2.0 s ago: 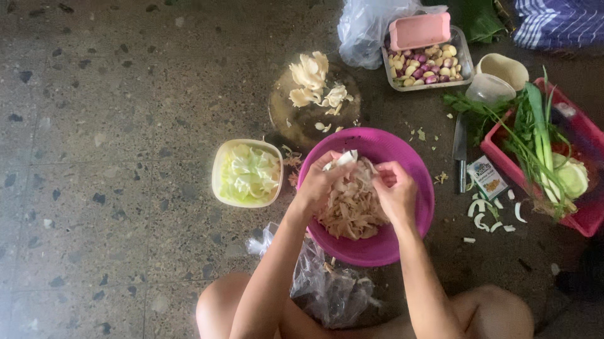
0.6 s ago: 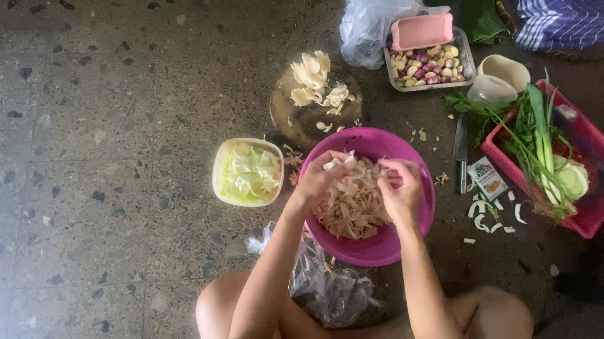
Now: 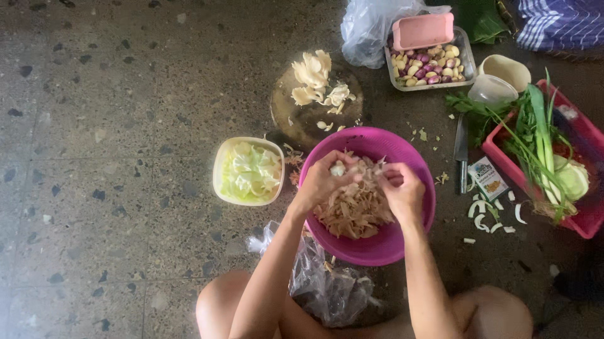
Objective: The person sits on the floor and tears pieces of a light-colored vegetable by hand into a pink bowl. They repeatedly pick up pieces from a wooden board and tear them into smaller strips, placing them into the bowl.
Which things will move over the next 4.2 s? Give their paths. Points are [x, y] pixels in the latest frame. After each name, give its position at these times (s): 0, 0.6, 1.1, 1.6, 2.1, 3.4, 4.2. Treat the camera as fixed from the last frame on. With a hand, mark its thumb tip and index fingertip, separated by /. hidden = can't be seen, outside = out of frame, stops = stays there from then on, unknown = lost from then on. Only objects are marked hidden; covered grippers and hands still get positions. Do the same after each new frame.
white oyster mushroom piece: [338, 169] [350, 168] [351, 176] [352, 174] [349, 171] [364, 173] [358, 172]
left hand: [365, 179]/[360, 161] [359, 165]/[361, 148] [360, 168]/[359, 164] [351, 164]/[355, 160] [349, 158]/[354, 152] [367, 172]/[365, 164] [357, 173]/[355, 169]
right hand: [379, 177]/[382, 168] [352, 172]/[362, 157] [353, 180]/[358, 171] [358, 175]/[366, 170] [374, 175]/[379, 170] [374, 177]/[374, 167] [363, 181]/[362, 172]

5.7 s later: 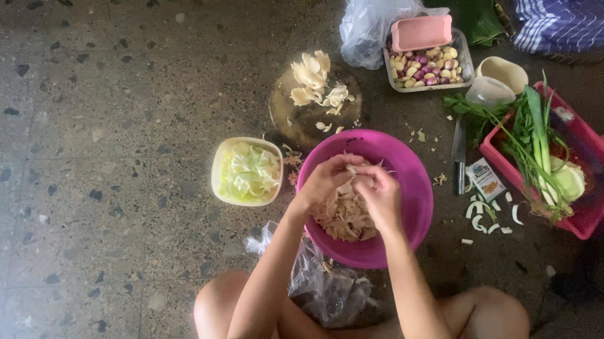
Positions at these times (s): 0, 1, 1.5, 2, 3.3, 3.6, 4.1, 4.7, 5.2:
white oyster mushroom piece: [352, 170] [352, 175] [365, 175] [360, 174] [358, 172] [352, 174] hidden hidden hidden
small ragged oyster mushroom cluster: [337, 95] [337, 95] [337, 95] [337, 95] [337, 95] [337, 95] [334, 95] [344, 119] [372, 179]
left hand: [354, 181]/[363, 162] [351, 188]/[351, 172] [327, 150]/[325, 144] [366, 190]/[363, 163] [350, 176]/[347, 157] [352, 179]/[350, 166] [356, 176]/[354, 173] [354, 150]/[335, 130] [359, 176]/[363, 165]
right hand: [354, 186]/[356, 173] [354, 181]/[359, 172] [364, 170]/[373, 164] [363, 169]/[368, 165] [366, 180]/[368, 172] [350, 185]/[353, 176] [344, 109]/[339, 94] [340, 133]/[343, 119] [367, 182]/[370, 165]

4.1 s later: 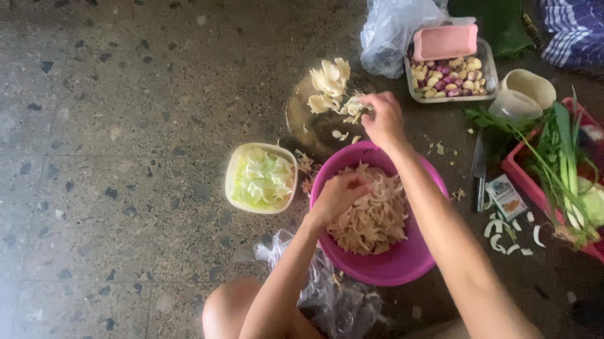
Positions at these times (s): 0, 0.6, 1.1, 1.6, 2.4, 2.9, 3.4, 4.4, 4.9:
small ragged oyster mushroom cluster: [356, 105] [368, 133] [394, 196] [397, 197] [397, 201] [391, 189] [389, 188] [389, 189] [383, 194]
left hand: [374, 190]/[372, 185] [376, 165]/[355, 142] [378, 190]/[383, 179] [379, 201]/[380, 190] [329, 156]/[326, 151] [378, 193]/[375, 183] [384, 189]/[378, 176] [384, 197]/[378, 179] [382, 204]/[379, 187]
right hand: [364, 119]/[360, 103] [360, 144]/[364, 130] [385, 196]/[389, 178] [379, 199]/[383, 191] [382, 205]/[382, 195] [395, 191]/[394, 174] [393, 190]/[393, 185] [384, 197]/[390, 181] [384, 200]/[385, 190]

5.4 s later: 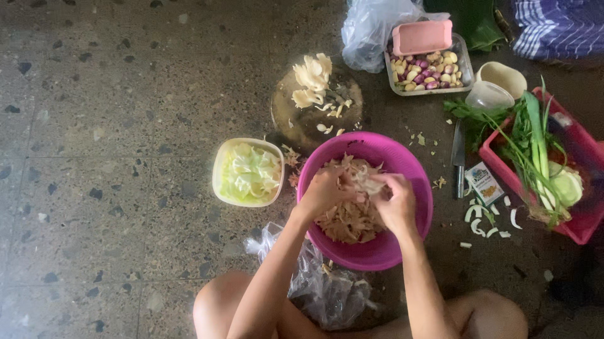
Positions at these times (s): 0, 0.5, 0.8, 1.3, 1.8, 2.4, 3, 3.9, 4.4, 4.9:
small ragged oyster mushroom cluster: [369, 186] [356, 169] [360, 179] [385, 178] [368, 174] [362, 179] hidden hidden hidden hidden
small mushroom scrap: [323, 128] [323, 128] [323, 128] [323, 128] [323, 128] [323, 128] [318, 124] [357, 168] hidden hidden
left hand: [363, 198]/[354, 191] [352, 168]/[361, 160] [360, 181]/[361, 171] [329, 150]/[328, 147] [365, 183]/[371, 170] [362, 191]/[361, 174] [353, 180]/[355, 170] [361, 172]/[359, 168] [349, 179]/[353, 167] [345, 151]/[339, 136]
right hand: [377, 194]/[373, 179] [356, 185]/[360, 175] [358, 189]/[363, 183] [375, 181]/[381, 173] [365, 178]/[368, 171] [363, 189]/[364, 180] [323, 130]/[319, 122] [366, 176]/[365, 168] [332, 116]/[320, 102] [339, 111]/[339, 104]

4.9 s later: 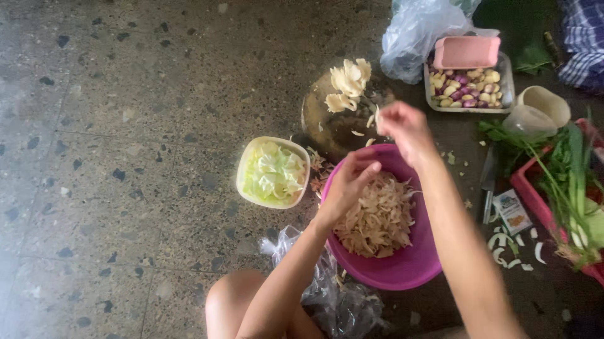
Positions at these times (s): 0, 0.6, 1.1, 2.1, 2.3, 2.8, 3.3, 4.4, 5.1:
cream oyster mushroom clump: [340, 103] [340, 103] [340, 103] [340, 103] [340, 103] [339, 102] [358, 153] [379, 174] [397, 186]
thin mushroom scrap: [377, 117] [397, 186] [396, 193] hidden hidden hidden hidden hidden hidden
left hand: [381, 167]/[374, 149] [397, 187]/[394, 183] [352, 155]/[351, 155] [332, 155]/[336, 143] [338, 153]/[342, 141] [340, 153]/[346, 143] [380, 168]/[368, 155] [389, 190]/[381, 185] [407, 196]/[400, 198]
right hand: [376, 123]/[376, 116] [389, 190]/[392, 188] [390, 194]/[395, 192] [375, 117]/[372, 110] [399, 151]/[385, 153] [344, 112]/[349, 105] [367, 168]/[375, 165] [500, 196]/[489, 207] [397, 204]/[409, 184]

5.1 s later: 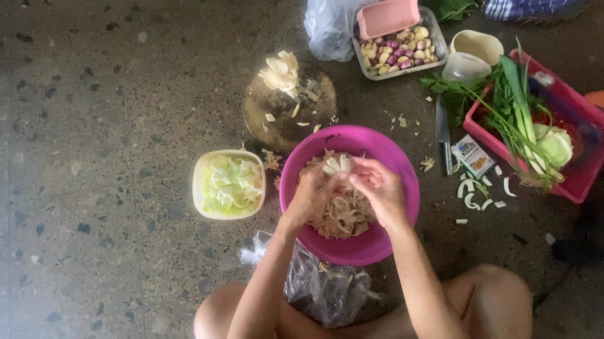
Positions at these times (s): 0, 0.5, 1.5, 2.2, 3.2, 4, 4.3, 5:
cream oyster mushroom clump: [337, 166] [337, 164] [332, 164] [337, 172] [338, 175] [340, 173] [339, 178] hidden
left hand: [349, 172]/[346, 175] [347, 171]/[342, 170] [348, 178]/[342, 184] [355, 188]/[348, 175] [344, 187]/[339, 171] [337, 185]/[337, 177] [347, 185]/[346, 173] [332, 172]/[332, 164]
right hand: [346, 181]/[353, 160] [342, 180]/[347, 172] [354, 178]/[359, 171] [338, 175]/[340, 168] [352, 183]/[357, 176] [348, 183]/[350, 179] [340, 190]/[340, 182] [296, 93]/[297, 74]

